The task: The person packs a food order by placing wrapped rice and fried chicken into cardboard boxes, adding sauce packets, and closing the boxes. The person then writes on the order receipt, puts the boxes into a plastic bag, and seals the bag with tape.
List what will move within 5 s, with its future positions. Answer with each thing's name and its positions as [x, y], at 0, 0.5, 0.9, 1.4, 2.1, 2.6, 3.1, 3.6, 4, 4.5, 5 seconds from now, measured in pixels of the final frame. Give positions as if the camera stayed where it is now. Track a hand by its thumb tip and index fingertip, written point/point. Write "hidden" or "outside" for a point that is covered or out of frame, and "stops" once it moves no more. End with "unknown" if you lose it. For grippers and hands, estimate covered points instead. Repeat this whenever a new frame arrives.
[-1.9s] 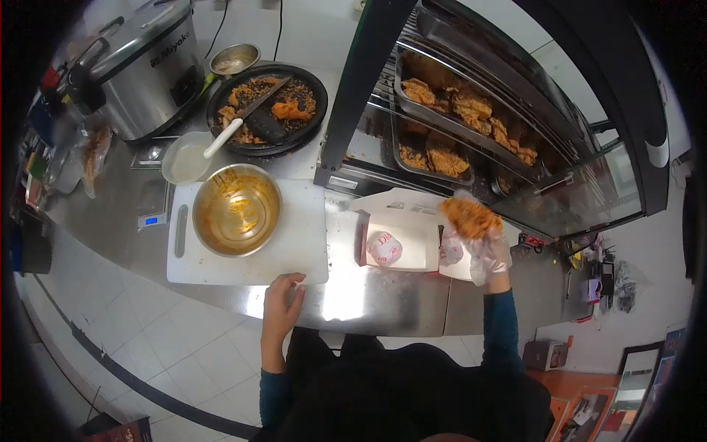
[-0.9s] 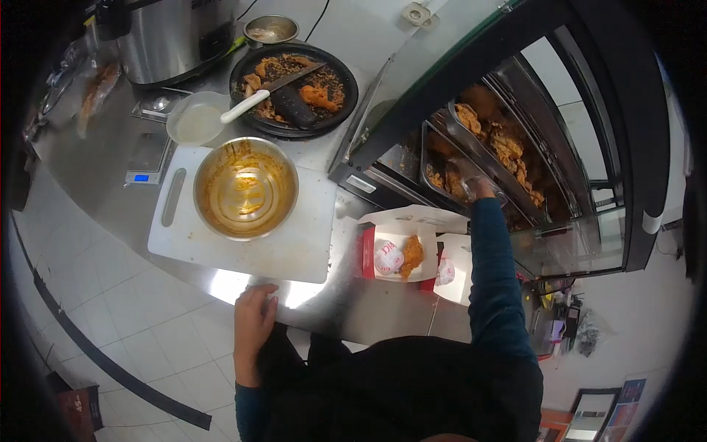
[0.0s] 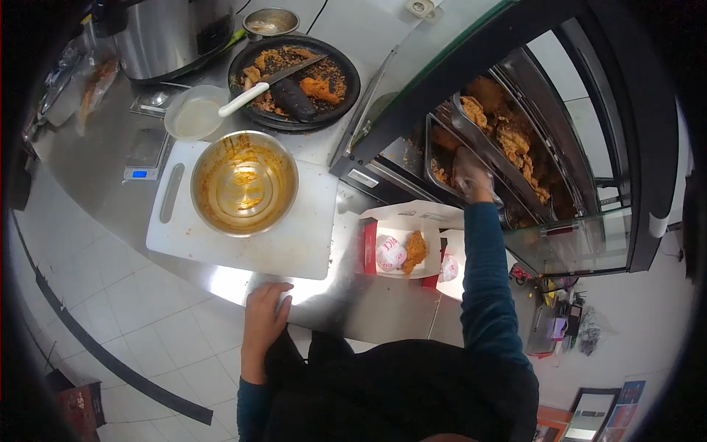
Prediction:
fried chicken piece: hidden hidden hidden [489, 180] [479, 182] [475, 176] [480, 182] [512, 240] [465, 282] stops
glass food warmer door: [572, 245] [572, 245] [572, 245] [572, 245] [572, 245] [572, 245] [572, 245] [572, 245] [572, 245] [584, 239] [562, 221]
left hand: [288, 300]/[288, 288] [301, 297]/[302, 287] [328, 295]/[332, 284] [346, 291]/[351, 280] [321, 287]/[324, 277] [323, 292]/[325, 283] [346, 299]/[351, 289] [346, 295]/[350, 285] [374, 295]/[378, 283] [370, 241]/[384, 219] [389, 253]/[386, 229]
right hand: [459, 152]/[463, 153] [454, 192]/[455, 170] [462, 259]/[463, 231] [462, 289]/[455, 281] [472, 178]/[475, 179] [474, 186]/[476, 175] [476, 186]/[480, 178] [515, 256]/[522, 250] [478, 277]/[477, 278] [574, 243]/[568, 243] [558, 208]/[550, 211]

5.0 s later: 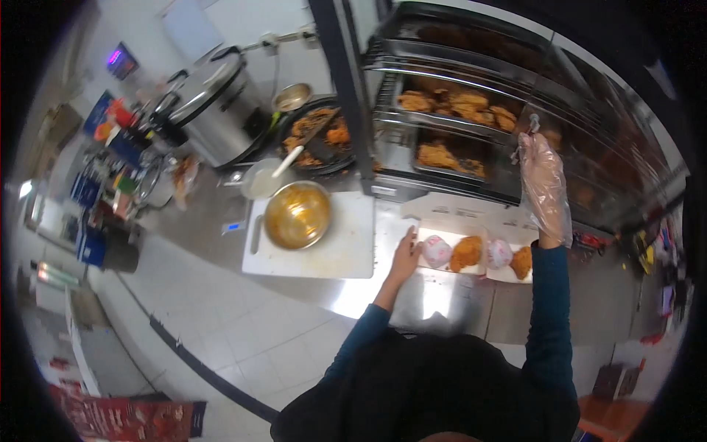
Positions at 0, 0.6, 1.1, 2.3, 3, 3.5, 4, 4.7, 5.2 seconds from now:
cardboard meal box: [452, 242] [447, 238] [447, 238] [447, 238] [448, 235] [548, 282] [596, 275] [596, 275] [604, 282]
cardboard meal box: [511, 252] [511, 252] [511, 252] [511, 252] [517, 249] [588, 296] [624, 293] [624, 293] [631, 295]
fried chicken piece: [466, 253] [465, 255] [465, 255] [465, 255] [466, 252] [558, 295] [598, 287] [598, 287] [605, 294]
fried chicken piece: [521, 262] [521, 262] [521, 262] [521, 262] [526, 264] [590, 306] [623, 302] [623, 302] [629, 303]
glass food warmer door: [585, 155] [477, 119] [479, 112] stops
left hand: [419, 246]/[411, 226] [356, 266]/[357, 254] [369, 239]/[342, 216] [361, 117]/[349, 110] [426, 246]/[426, 230] [545, 289]/[544, 274] unknown
right hand: [526, 138]/[528, 146] [385, 121]/[396, 125] [358, 167]/[402, 137] [412, 299]/[424, 284] [550, 275]/[549, 270] [605, 317]/[604, 315] [609, 334]/[616, 335] [589, 363]/[591, 361] [623, 325]/[636, 324]

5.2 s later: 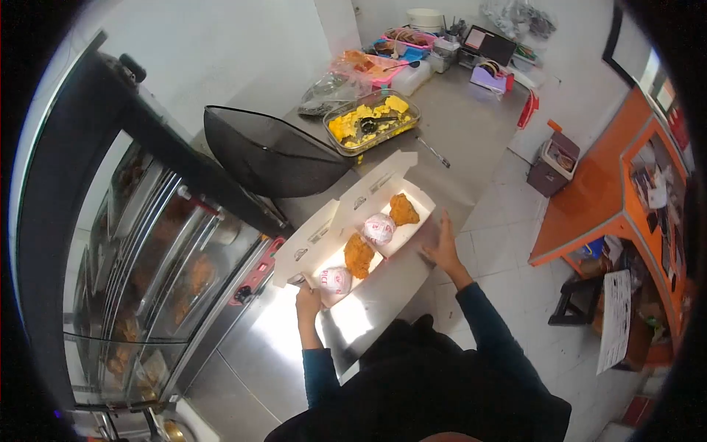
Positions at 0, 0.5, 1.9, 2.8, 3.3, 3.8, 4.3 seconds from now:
cardboard meal box: [335, 260] [357, 218] [360, 213] stops
cardboard meal box: [387, 211] [397, 170] [404, 164] stops
fried chicken piece: [358, 255] [375, 213] stops
fried chicken piece: [403, 210] [412, 171] hidden hidden hidden hidden [410, 176]
paper order receipt: hidden hidden [442, 76] [416, 92] [421, 73] [417, 12] [458, 61]
orange sauce packet: hidden hidden [433, 24] [404, 60] [427, 3] outside [470, 17]
orange sauce packet: hidden hidden hidden hidden [416, 28] [456, 36] [463, 35]
left hand: [316, 289]/[312, 283] [341, 253]/[331, 257] [463, 77]/[429, 68] [433, 106]/[404, 102] [434, 74]/[414, 72] [450, 17]/[443, 23] [448, 28]/[442, 31]
right hand: [423, 242]/[442, 212] [427, 188]/[434, 154] [477, 81]/[470, 79] [391, 66]/[392, 64] [414, 7]/[410, 6] [458, 7]/outside [476, 3]/outside

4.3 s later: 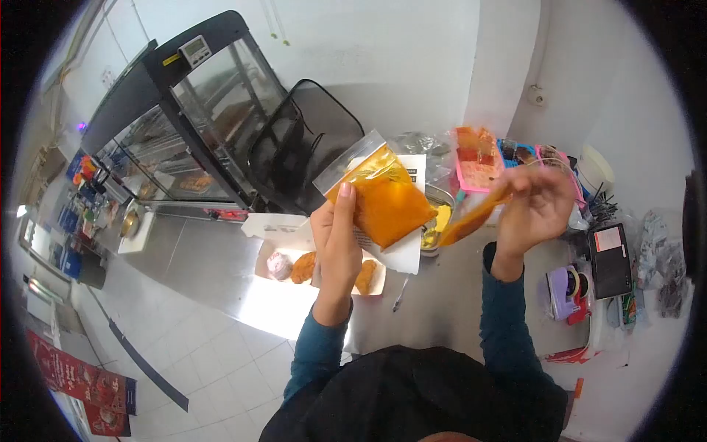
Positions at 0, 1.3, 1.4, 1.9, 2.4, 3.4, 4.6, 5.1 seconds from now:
paper order receipt: [402, 238] [247, 267] [233, 269] [280, 230] [258, 238] [437, 230] [456, 276] [456, 276]
orange sauce packet: [381, 197] [224, 299] [216, 294] [284, 242] [297, 248] stops
orange sauce packet: [475, 215] hidden hidden [341, 242] [355, 252] stops
pen: [400, 294] [400, 294] [400, 294] [400, 294] [400, 294] hidden [423, 294] [427, 293]
left hand: [343, 190]/[368, 187] [237, 370]/[235, 344] [212, 338]/[212, 317] [277, 241]/[277, 236] [270, 254]/[247, 225] [439, 265]/[434, 200] [438, 275]/[440, 279] [447, 270]/[447, 279]
right hand: [509, 182]/[533, 162] [451, 335]/[485, 285] [384, 333]/[426, 300] [332, 230]/[336, 222] [345, 230]/[345, 220] [447, 269]/[452, 223] [455, 298]/[467, 271] [455, 298]/[467, 271]

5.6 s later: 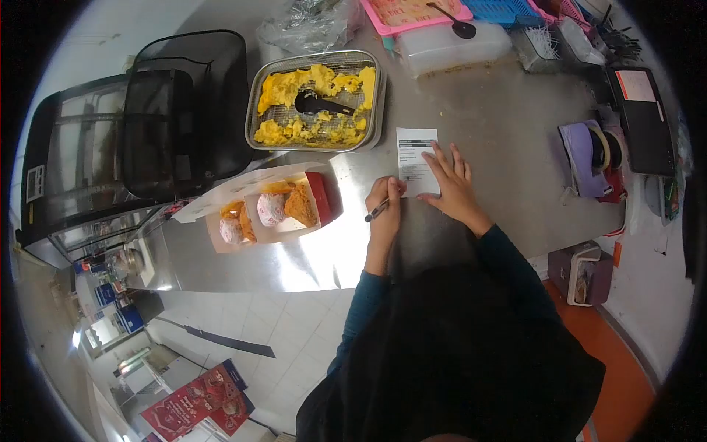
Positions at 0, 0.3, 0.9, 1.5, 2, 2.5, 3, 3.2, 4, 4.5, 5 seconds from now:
cardboard meal box: [287, 201] [287, 201] [286, 202] [319, 202] [322, 213] [326, 215] [323, 224] [324, 223] [317, 215] [314, 208] [307, 217]
fried chicken piece: [299, 204] [299, 204] [301, 205] [340, 209] [339, 217] [340, 220] hidden hidden hidden [327, 225] [315, 225]
orange sauce packet: [278, 188] [278, 188] [279, 189] [310, 189] hidden hidden hidden hidden hidden hidden hidden
pen: [381, 206] [390, 200] [384, 182] stops
left hand: [390, 178]/[399, 187] [394, 178]/[395, 174] [337, 222]/[330, 220] [248, 209]/[239, 201] [263, 231]/[265, 221] [267, 237]/[268, 221] [294, 276]/[274, 248] [288, 253]/[274, 236] [289, 256]/[274, 222] [276, 234]/[270, 215] [256, 225]/[260, 210]
right hand: [422, 198]/[427, 156] [422, 199]/[428, 155] [421, 198]/[432, 156] [342, 181]/[343, 147] [337, 194]/[332, 178] [345, 202]/[340, 182] [357, 250]/[360, 210] [342, 251]/[340, 213] [336, 247]/[333, 207] [334, 226]/[324, 201] [311, 219]/[313, 202]

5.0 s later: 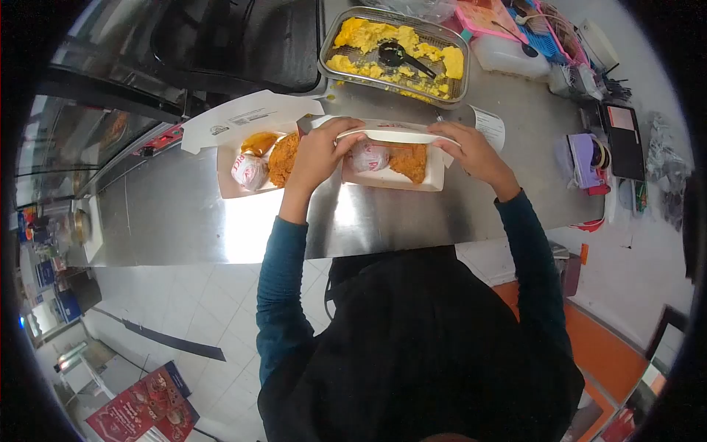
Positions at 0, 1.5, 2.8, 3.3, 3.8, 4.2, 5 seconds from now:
cardboard meal box: [394, 154] [394, 150] [433, 160] [458, 173] [464, 179] [443, 177] [418, 165]
strip of clear tape: hidden hidden hidden hidden [574, 162] [559, 157] [415, 197]
left hand: [365, 136]/[359, 125] [356, 133]/[354, 123] [441, 192]/[440, 165] [599, 190]/[599, 175] [581, 180]/[580, 180] [559, 170]/[554, 172] [407, 192]/[421, 207]
right hand: [437, 144]/[432, 130] [433, 148]/[437, 131] [446, 201]/[439, 190] [473, 187]/[469, 178] [473, 201]/[468, 194] [457, 211]/[450, 205] [439, 200]/[434, 193]

